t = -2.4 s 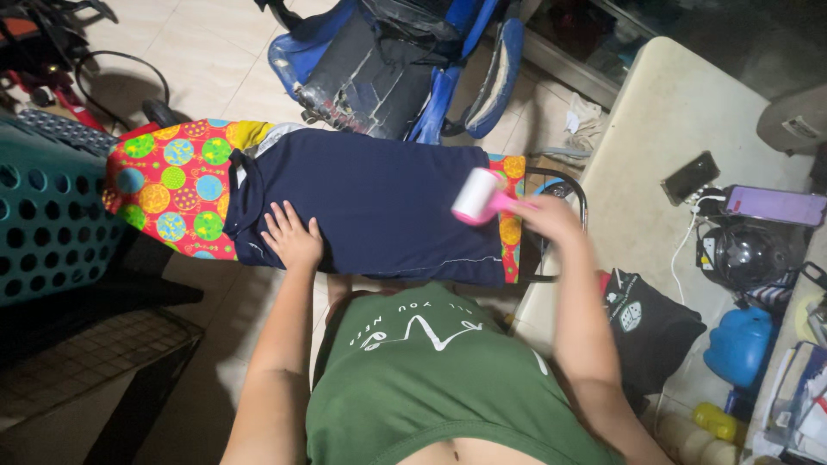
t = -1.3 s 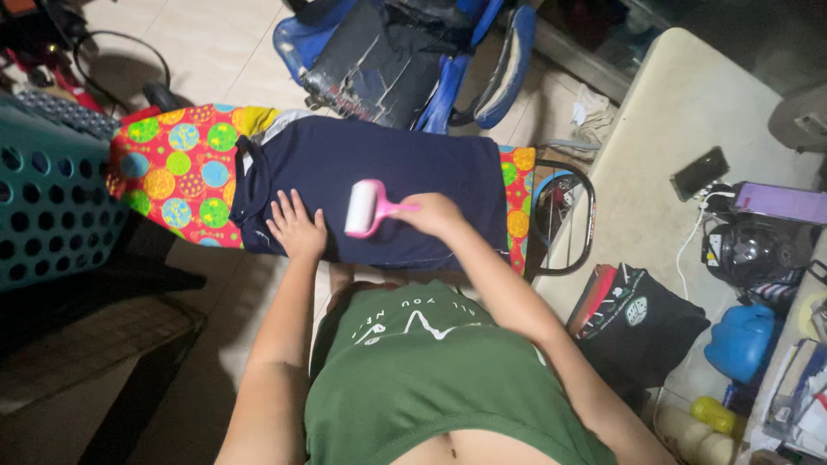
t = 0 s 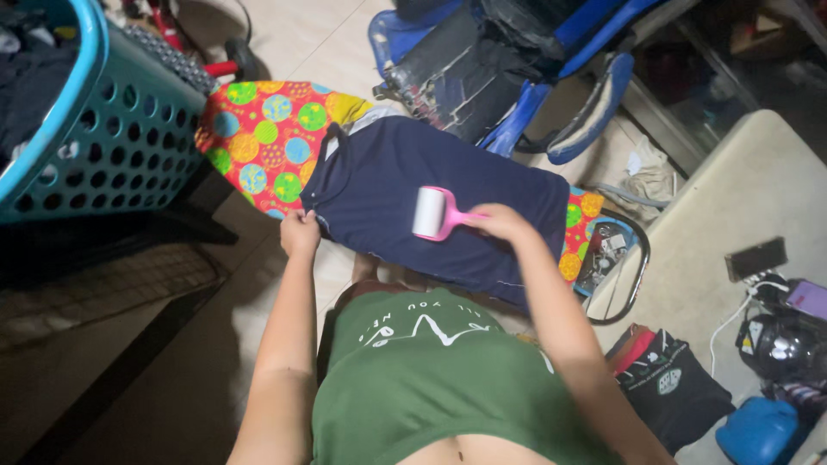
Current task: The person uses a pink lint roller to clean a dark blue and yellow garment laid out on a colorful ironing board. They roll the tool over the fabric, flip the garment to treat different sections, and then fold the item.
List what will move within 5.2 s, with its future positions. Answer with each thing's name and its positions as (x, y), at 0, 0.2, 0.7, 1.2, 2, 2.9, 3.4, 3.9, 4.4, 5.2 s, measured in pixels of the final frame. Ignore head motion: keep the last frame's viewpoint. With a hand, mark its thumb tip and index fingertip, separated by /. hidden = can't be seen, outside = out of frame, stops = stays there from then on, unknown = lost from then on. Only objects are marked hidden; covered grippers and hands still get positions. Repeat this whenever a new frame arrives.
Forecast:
pink lint roller: (442, 214) (519, 230) (544, 202) (584, 157) (401, 187) (377, 171) (402, 177) (555, 248) (573, 256) (526, 240)
dark blue and yellow garment: (433, 204) (441, 203) (445, 201) (449, 195) (440, 188) (439, 191) (439, 190) (437, 188) (472, 197) (527, 216)
left hand: (312, 212)/(307, 216) (316, 209)/(310, 213) (351, 197)/(337, 193) (359, 114)/(355, 117) (325, 172)/(318, 170) (317, 175)/(314, 176) (319, 177)/(317, 180) (319, 173)/(316, 178) (420, 202)/(422, 223) (430, 157)/(467, 159)
right hand: (466, 220)/(467, 223) (543, 242)/(546, 243) (525, 233)/(545, 226) (562, 191)/(577, 187) (409, 201)/(420, 211) (386, 184)/(396, 194) (416, 188)/(424, 198) (567, 257)/(578, 275) (572, 292)/(570, 277) (494, 277)/(484, 253)

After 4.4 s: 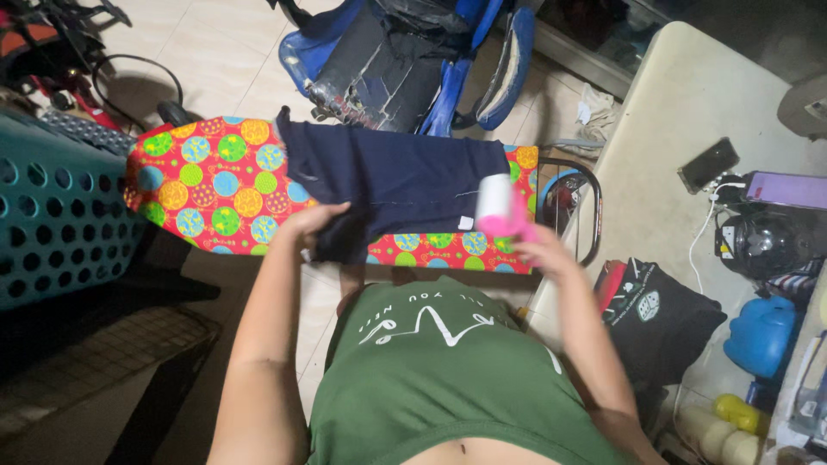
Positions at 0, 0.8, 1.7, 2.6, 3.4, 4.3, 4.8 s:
pink lint roller: (501, 212) (435, 208) (350, 174) (505, 189) (487, 189) (583, 233) (583, 233)
dark blue and yellow garment: (388, 183) (382, 174) (351, 165) (355, 171) (357, 172) (421, 188) (414, 195)
left hand: (348, 204)/(357, 223) (302, 153)/(341, 145) (287, 178)/(282, 193) (335, 201)/(311, 196) (339, 204)/(313, 204) (462, 249)/(461, 229) (446, 261)/(440, 258)
right hand: (516, 248)/(512, 234) (427, 253)/(412, 233) (370, 197)/(376, 187) (519, 190)/(533, 194) (504, 197)/(511, 197) (510, 227)/(525, 206) (429, 225)/(434, 222)

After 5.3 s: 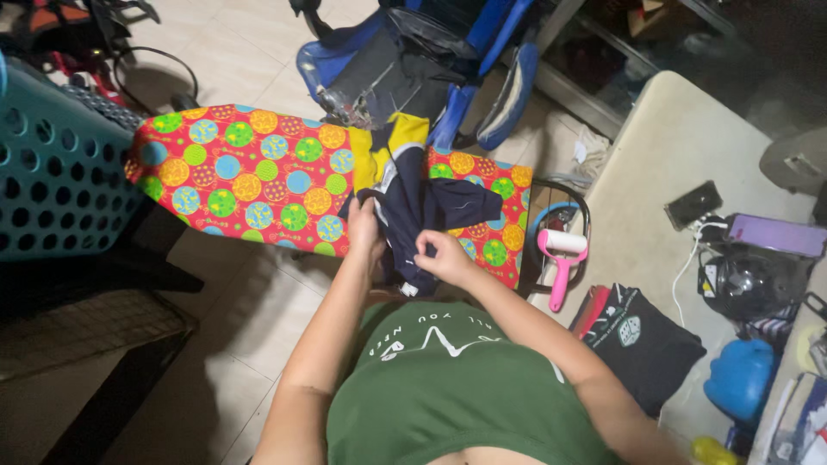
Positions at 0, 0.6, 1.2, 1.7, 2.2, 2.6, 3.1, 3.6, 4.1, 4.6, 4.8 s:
dark blue and yellow garment: (407, 200) (401, 204) (404, 208) (405, 207) (409, 216) (407, 212) (414, 215) (412, 215) (410, 217) (410, 214) (402, 218)
left hand: (372, 197)/(374, 190) (380, 207)/(379, 205) (370, 213)/(368, 195) (380, 211)/(381, 193) (389, 221)/(385, 203) (439, 275)/(439, 230) (414, 235)/(414, 207) (391, 216)/(392, 197) (391, 211)/(380, 192) (429, 253)/(416, 219) (370, 218)/(355, 202)
right hand: (416, 259)/(425, 254) (412, 205)/(408, 195) (412, 237)/(413, 216) (424, 223)/(417, 201) (432, 213)/(426, 197) (436, 198)/(431, 187) (429, 218)/(435, 198) (426, 235)/(431, 205) (431, 227)/(424, 204) (438, 182)/(424, 183) (412, 256)/(392, 223)

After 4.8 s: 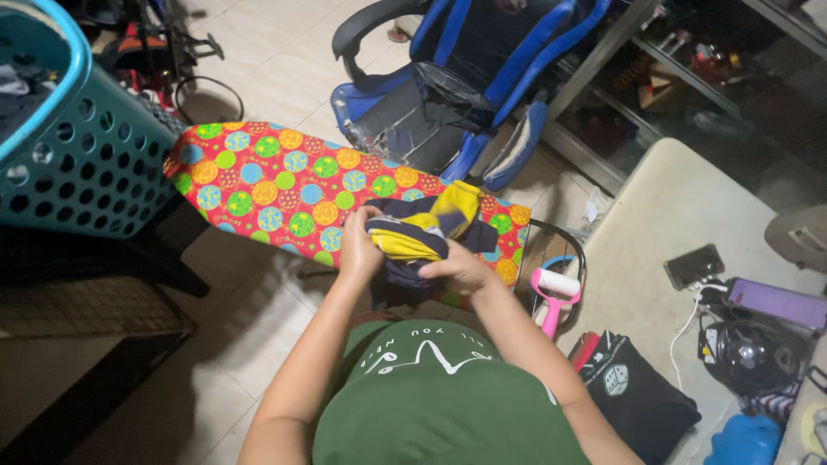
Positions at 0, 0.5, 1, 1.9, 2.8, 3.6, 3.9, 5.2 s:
dark blue and yellow garment: (421, 236) (409, 233) (404, 239) (430, 242) (428, 230) (445, 234) (433, 232) (462, 242)
left hand: (392, 234)/(380, 217) (402, 274)/(381, 236) (383, 233)/(369, 206) (418, 249)/(441, 220) (335, 224)/(330, 209) (392, 234)/(383, 217) (434, 229)/(434, 213) (480, 270)/(492, 252)
right hand: (426, 272)/(412, 239) (396, 214)/(384, 219) (399, 254)/(405, 223) (472, 229)/(442, 215) (590, 210)/(603, 205) (521, 215)/(518, 199) (462, 270)/(473, 222) (493, 272)/(490, 254)

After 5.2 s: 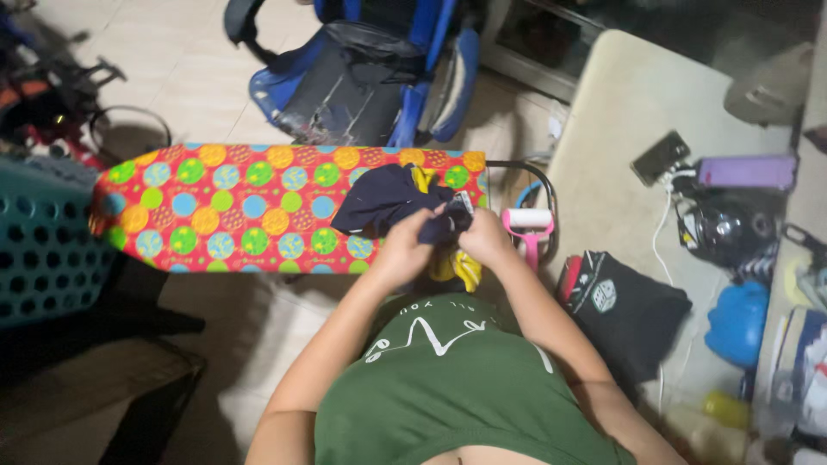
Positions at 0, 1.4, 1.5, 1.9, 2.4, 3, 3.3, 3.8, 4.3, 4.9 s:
dark blue and yellow garment: (411, 212) (410, 221) (406, 222) (415, 219) (414, 220) (409, 210) (396, 220) (386, 216) (398, 218) (403, 211)
left hand: (434, 238)/(441, 215) (397, 226)/(393, 195) (381, 208)/(380, 183) (414, 239)/(403, 209) (419, 239)/(412, 209) (431, 236)/(422, 212) (377, 197)/(377, 179) (367, 180)/(357, 170) (375, 191)/(372, 179) (395, 203)/(382, 180)
right hand: (452, 231)/(445, 214) (435, 191)/(429, 176) (427, 212)/(426, 186) (433, 173)/(427, 172) (434, 172)/(427, 169) (425, 164)/(426, 159) (417, 208)/(417, 183) (402, 211)/(406, 183) (406, 191)/(403, 179) (408, 180)/(406, 176)

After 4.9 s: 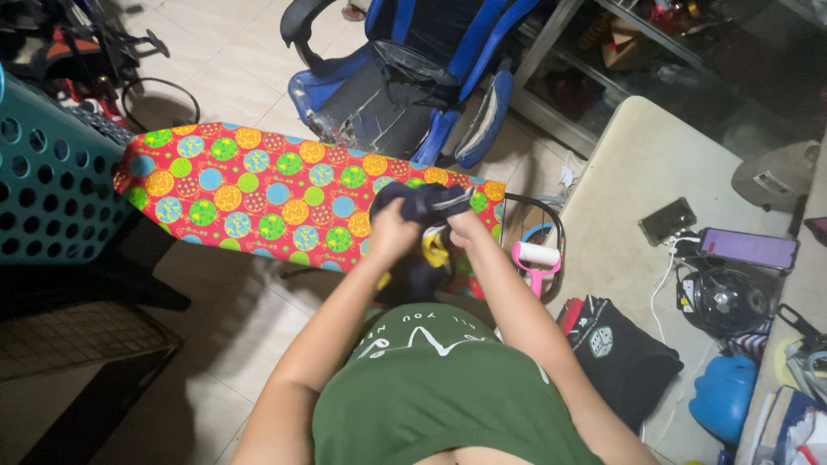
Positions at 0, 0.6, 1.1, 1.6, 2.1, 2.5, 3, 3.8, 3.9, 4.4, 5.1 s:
dark blue and yellow garment: (420, 230) (447, 205) (407, 215) (408, 217) (410, 221) (413, 227) (413, 222) (413, 220) (413, 222) (415, 216) (407, 220)
left hand: (415, 221)/(406, 196) (443, 205)/(428, 171) (418, 224)/(409, 203) (392, 211)/(388, 190) (394, 211)/(385, 190) (410, 226)/(392, 199) (430, 239)/(407, 204) (418, 222)/(400, 194) (402, 213)/(390, 188) (432, 221)/(422, 196) (389, 195)/(388, 175)
right hand: (430, 202)/(428, 198) (465, 156)/(456, 157) (431, 217)/(432, 210) (414, 226)/(421, 204) (417, 219)/(423, 205) (418, 213)/(415, 209) (431, 198)/(425, 196) (430, 191)/(427, 189) (425, 197)/(427, 189) (426, 180)/(429, 180) (420, 212)/(427, 188)

